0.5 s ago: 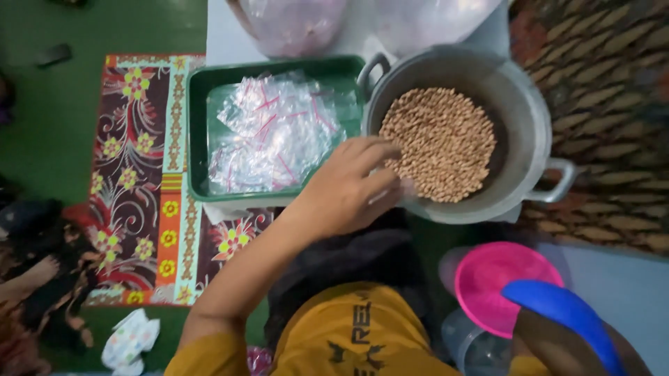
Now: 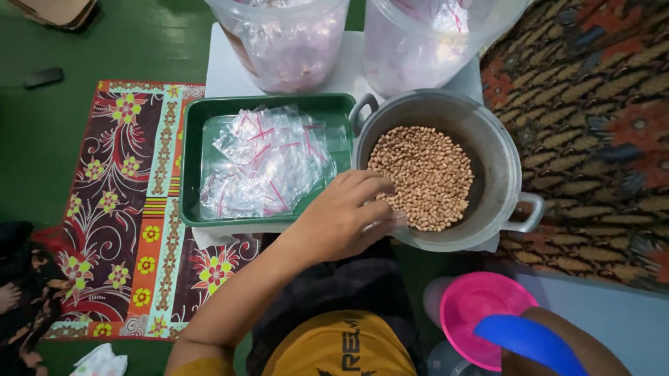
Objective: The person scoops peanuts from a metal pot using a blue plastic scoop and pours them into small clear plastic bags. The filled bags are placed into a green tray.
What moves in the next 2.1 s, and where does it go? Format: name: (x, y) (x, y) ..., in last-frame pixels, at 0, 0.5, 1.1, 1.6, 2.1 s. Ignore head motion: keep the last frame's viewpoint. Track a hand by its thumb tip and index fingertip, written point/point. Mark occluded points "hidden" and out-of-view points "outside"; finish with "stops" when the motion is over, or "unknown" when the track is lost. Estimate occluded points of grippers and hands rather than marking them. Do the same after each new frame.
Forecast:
blue plastic scoop: hidden hidden (412, 287) (419, 278) (416, 270)
small clear plastic bag: (397, 218) (393, 221) (380, 263) (353, 194) hidden
left hand: (398, 221)/(384, 216) (384, 231)/(388, 224) (376, 271)/(382, 262) (354, 194)/(359, 199) unknown

